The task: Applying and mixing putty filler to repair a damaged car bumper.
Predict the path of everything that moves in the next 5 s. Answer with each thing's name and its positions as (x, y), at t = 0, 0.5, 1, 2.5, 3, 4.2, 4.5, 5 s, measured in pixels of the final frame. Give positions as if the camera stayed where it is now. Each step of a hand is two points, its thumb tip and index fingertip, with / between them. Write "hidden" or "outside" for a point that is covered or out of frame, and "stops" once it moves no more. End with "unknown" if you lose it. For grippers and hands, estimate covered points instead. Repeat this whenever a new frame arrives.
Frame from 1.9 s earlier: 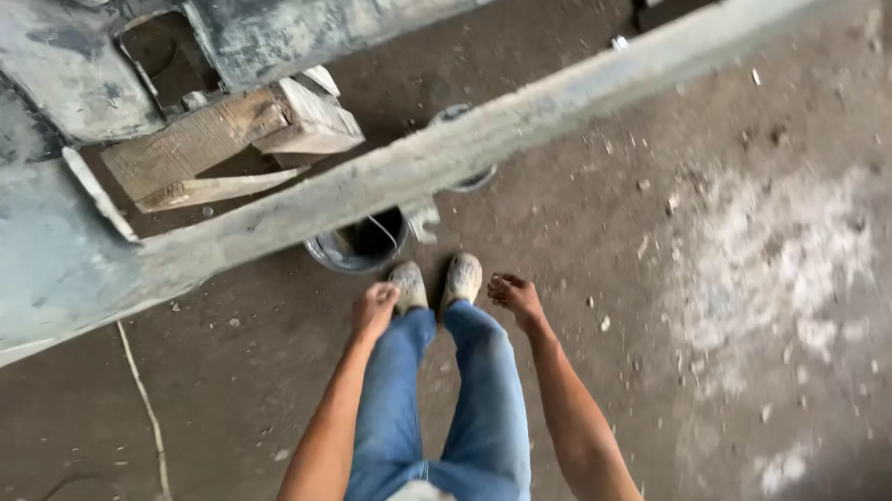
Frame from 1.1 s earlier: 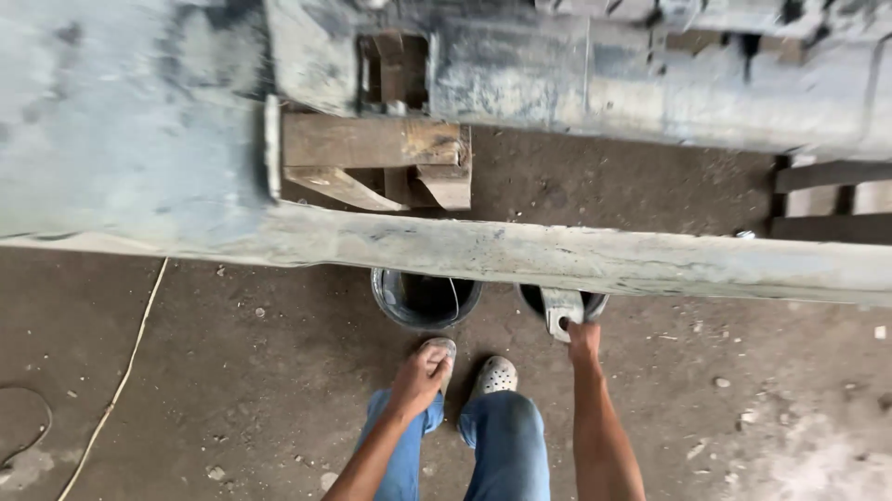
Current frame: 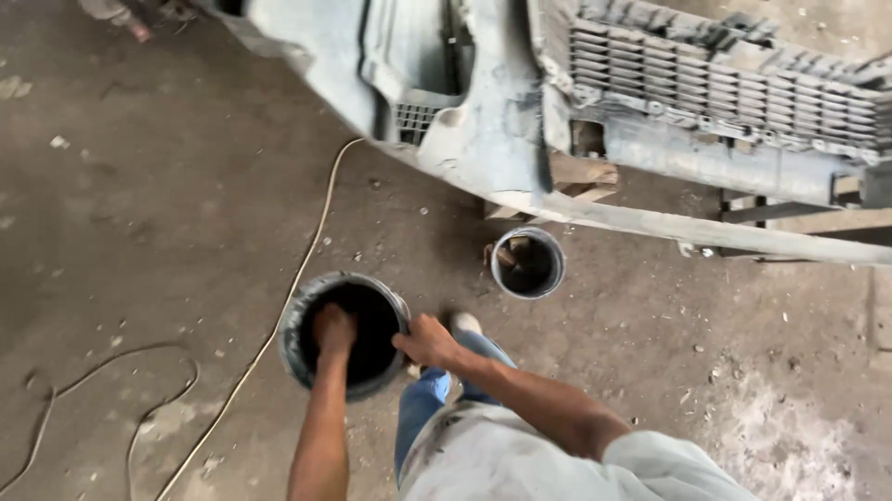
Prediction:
dark plastic bucket: (346, 335) (175, 230) outside outside outside outside outside outside
left hand: (343, 311)/(337, 307) (159, 215)/(161, 200) outside outside outside outside outside outside
right hand: (398, 339)/(415, 349) (261, 233)/(281, 244) (59, 86)/(83, 101) outside outside outside outside outside

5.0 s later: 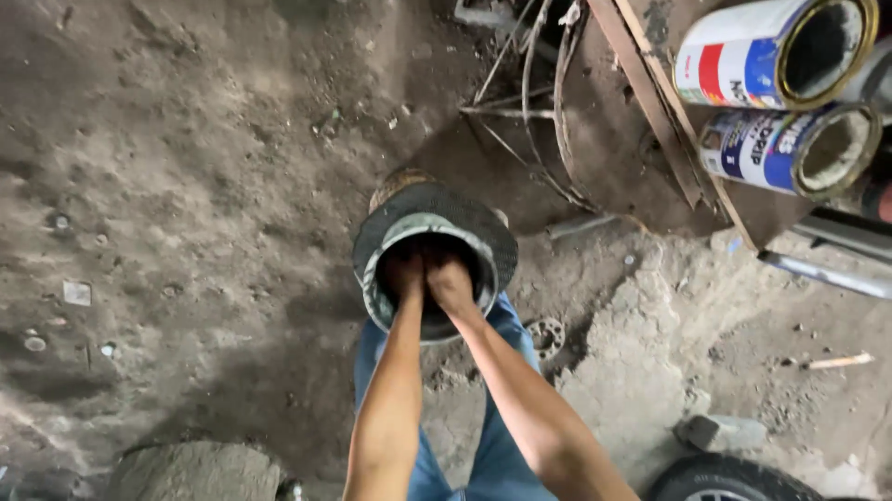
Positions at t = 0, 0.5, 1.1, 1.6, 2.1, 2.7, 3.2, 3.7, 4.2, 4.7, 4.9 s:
off-white lump of putty: hidden hidden hidden hidden hidden hidden hidden hidden (798, 159) (882, 155) (878, 161)
left hand: (424, 256)/(411, 257) (450, 273)/(462, 254) (483, 258)/(509, 255) (543, 259)/(527, 260) (492, 207)/(467, 170) (743, 145)/(714, 144) (749, 145)/(721, 145) (754, 143)/(725, 141) (756, 144)/(726, 143) (889, 132)/(842, 112) (881, 129)/(866, 122)
right hand: (427, 258)/(434, 267) (482, 315)/(476, 288) (496, 349)/(514, 298) (659, 421)/(659, 363) (719, 343)/(737, 341) (731, 191)/(731, 167) (741, 199)/(737, 182) (766, 204)/(752, 145) (806, 183)/(785, 152) outside/(880, 126) outside

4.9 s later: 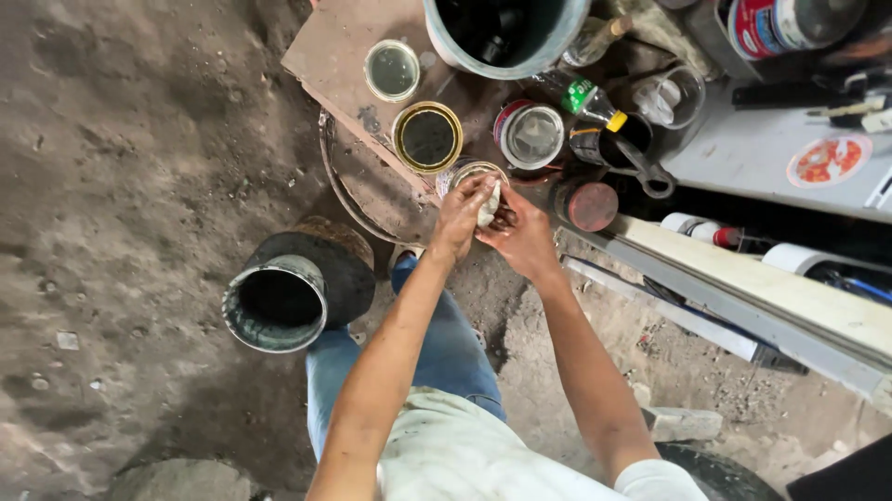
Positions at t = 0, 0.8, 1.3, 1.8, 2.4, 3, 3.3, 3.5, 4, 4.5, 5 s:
off-white lump of putty: (488, 205) (418, 204) (427, 199) (427, 203) (431, 216) (432, 283) (354, 371) (301, 456) (285, 453) (244, 389) (274, 391)
left hand: (489, 183)/(496, 176) (438, 195)/(434, 193) (451, 193)/(432, 190) (454, 193)/(429, 192) (416, 193)/(437, 197) (429, 246)/(447, 253) (346, 311)/(369, 326) (276, 390)/(319, 399) (270, 425)/(294, 395) (233, 368)/(264, 362) (279, 371)/(309, 344)
right hand: (480, 229)/(491, 186) (448, 214)/(465, 194) (453, 220)/(455, 208) (450, 218)/(457, 199) (491, 202)/(490, 184) (429, 318)/(424, 298) (358, 429)/(358, 405) outside/(275, 482) (281, 481)/(270, 465) (242, 418)/(254, 383) (248, 408)/(265, 371)

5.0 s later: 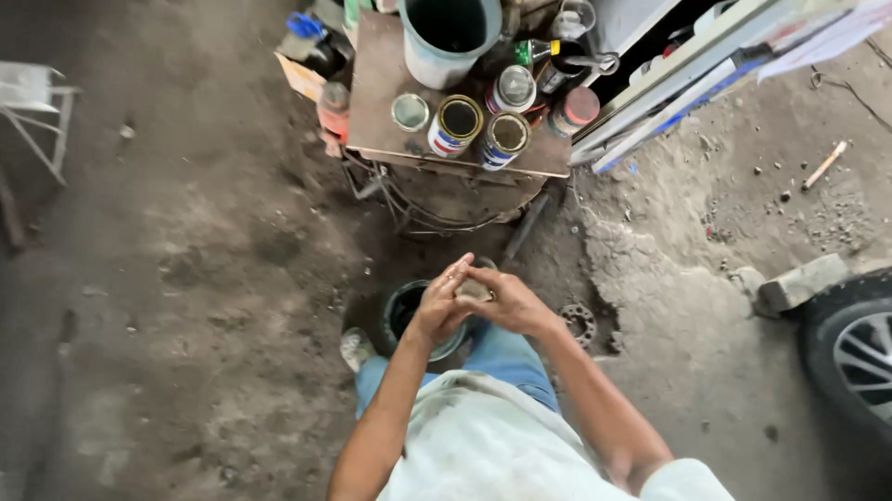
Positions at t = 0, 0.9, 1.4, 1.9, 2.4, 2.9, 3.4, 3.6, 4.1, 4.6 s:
off-white lump of putty: (472, 289) (471, 187) (470, 186) (466, 190) (477, 226) (497, 292) (501, 344) (507, 331) (519, 341) (452, 342)
left hand: (466, 276)/(472, 258) (485, 172)/(475, 178) (486, 169)/(471, 182) (479, 176)/(469, 184) (488, 167)/(500, 163) (479, 276)/(476, 259) (475, 334)/(479, 315) (467, 327)/(483, 314) (482, 322)/(497, 312) (438, 329)/(453, 326)
right hand: (466, 298)/(460, 271) (473, 132)/(468, 141) (476, 137)/(474, 144) (496, 139)/(498, 141) (533, 186)/(512, 163) (513, 313)/(502, 278) (517, 380)/(493, 329) (510, 354)/(500, 317) (524, 375)/(506, 332) (445, 360)/(452, 316)

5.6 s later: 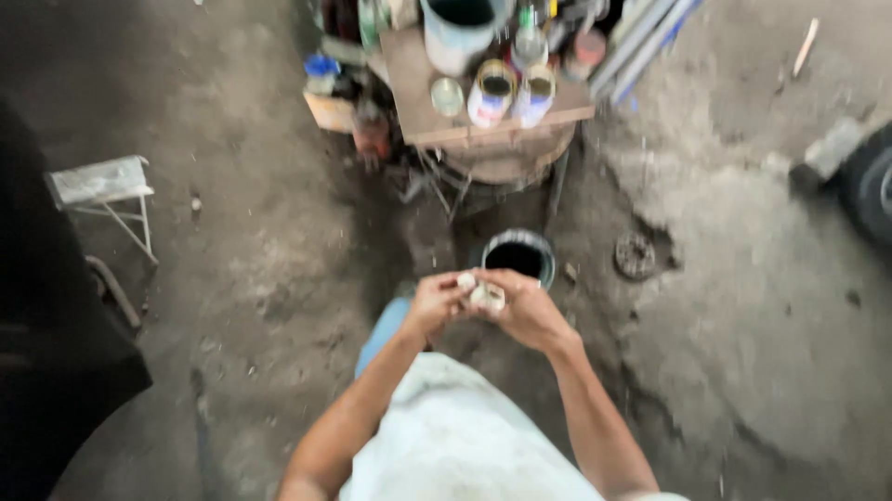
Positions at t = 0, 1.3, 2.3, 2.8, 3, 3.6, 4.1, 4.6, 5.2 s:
off-white lump of putty: (482, 292) (441, 147) (505, 88) (504, 77) (508, 74) (522, 70) (527, 77) (529, 92) (517, 73)
left hand: (469, 285)/(476, 279) (438, 152)/(449, 151) (506, 94)/(509, 103) (509, 85)/(516, 93) (511, 82)/(516, 93) (525, 88)/(527, 94) (529, 84)/(531, 96) (520, 73)/(521, 89) (509, 76)/(513, 85)
right hand: (476, 309)/(475, 271) (451, 155)/(455, 143) (518, 82)/(518, 69) (512, 68)/(517, 63) (515, 63)/(519, 53) (535, 58)/(536, 46) (539, 67)/(537, 51) (526, 87)/(528, 81) (524, 61)/(522, 46)

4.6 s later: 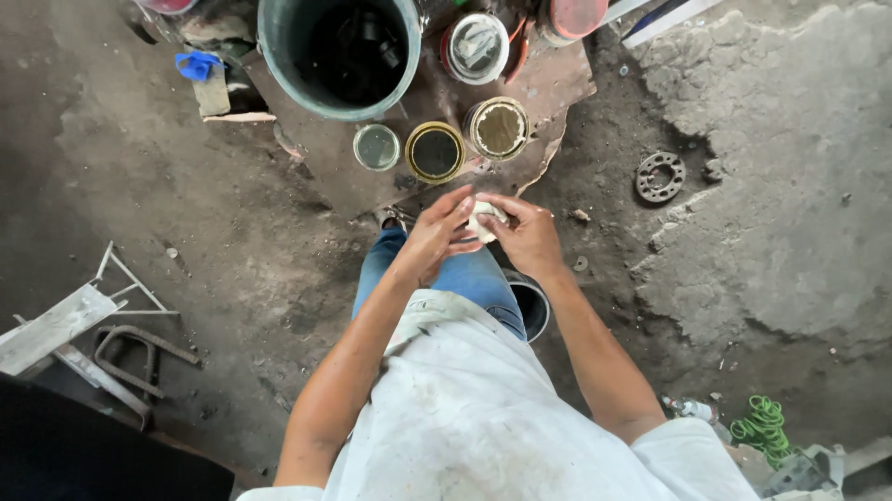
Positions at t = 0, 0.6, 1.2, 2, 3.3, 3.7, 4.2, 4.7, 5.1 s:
off-white lump of putty: (485, 221) (461, 220) (182, 240) outside hidden hidden hidden hidden hidden
left hand: (467, 202)/(475, 193) (452, 205)/(462, 196) (210, 234)/(203, 206) outside unknown
right hand: (479, 223)/(481, 196) (464, 234)/(457, 203) (150, 244)/(179, 203) outside unknown

